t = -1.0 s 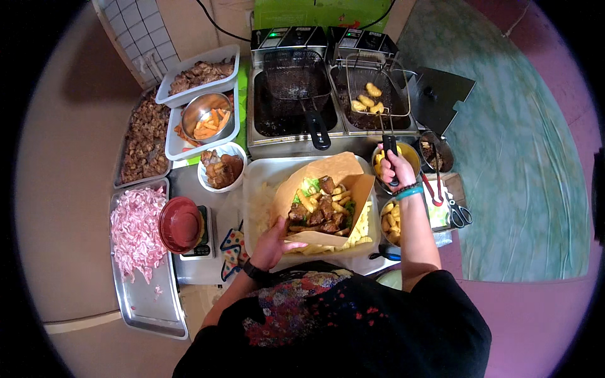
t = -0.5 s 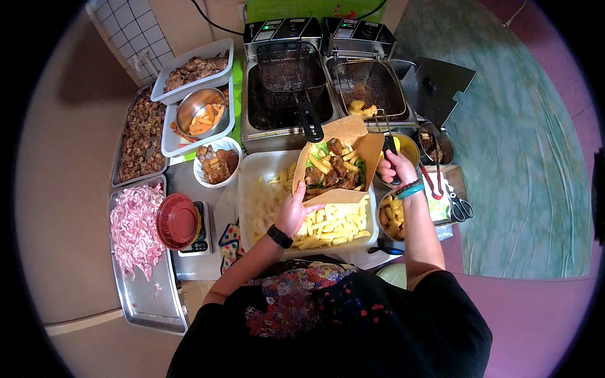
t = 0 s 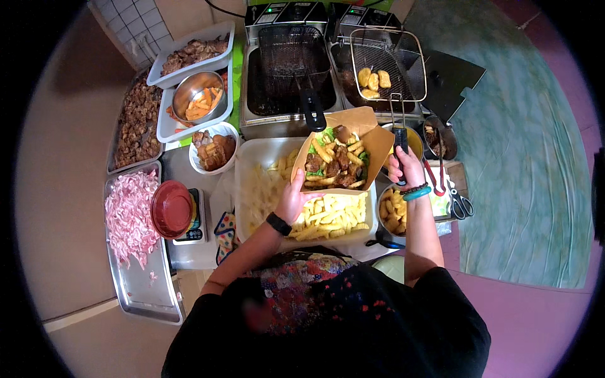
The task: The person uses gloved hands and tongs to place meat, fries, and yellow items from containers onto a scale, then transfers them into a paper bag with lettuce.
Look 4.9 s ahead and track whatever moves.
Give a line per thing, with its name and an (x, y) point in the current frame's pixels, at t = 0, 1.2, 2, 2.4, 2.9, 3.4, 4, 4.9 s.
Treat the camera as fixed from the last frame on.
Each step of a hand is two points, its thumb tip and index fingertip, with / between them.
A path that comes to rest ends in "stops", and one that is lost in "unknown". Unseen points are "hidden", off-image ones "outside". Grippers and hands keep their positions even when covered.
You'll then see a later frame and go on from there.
brown paper food box with meat, fries and lettuce: (340, 154) (338, 150) (347, 159) (346, 163) (340, 172) (337, 174) (334, 176) (334, 185)
silver wire fryer basket with black handle: (387, 70) (393, 66) (397, 74) (408, 60) (373, 64) (378, 62) (378, 55) (329, 84)
batch of golden fried nuggets: (373, 82) (396, 74) (349, 150) (346, 153) (339, 161) (337, 162) (334, 164) (334, 171)
left hand: (299, 170)/(311, 165) (302, 164)/(309, 158) (305, 167)/(317, 162) (298, 174)/(311, 167) (292, 182)/(305, 175) unknown
right hand: (399, 147)/(393, 147) (406, 181)/(403, 179) (394, 192)/(403, 173) (437, 139)/(422, 125) (435, 81)/(414, 77) (443, 75)/(421, 71) (440, 74)/(417, 70) (373, 150)/(358, 141)

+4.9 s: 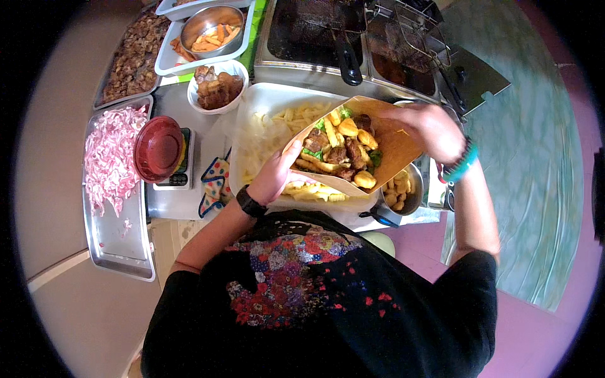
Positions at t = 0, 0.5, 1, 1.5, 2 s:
brown paper food box with meat, fries and lettuce: (352, 146) (345, 153) (352, 156) (346, 154) (329, 148)
batch of golden fried nuggets: (354, 131) (348, 134) (356, 137) (348, 136) (327, 130)
left hand: (298, 141)/(313, 136) (298, 146)/(312, 137) (298, 149)/(315, 142) (292, 147)/(309, 139) (269, 153)/(283, 142)
right hand: (402, 120)/(389, 107) (364, 128)/(342, 109) (371, 121)/(373, 118) (375, 111)/(369, 106) (391, 79)/(387, 75)

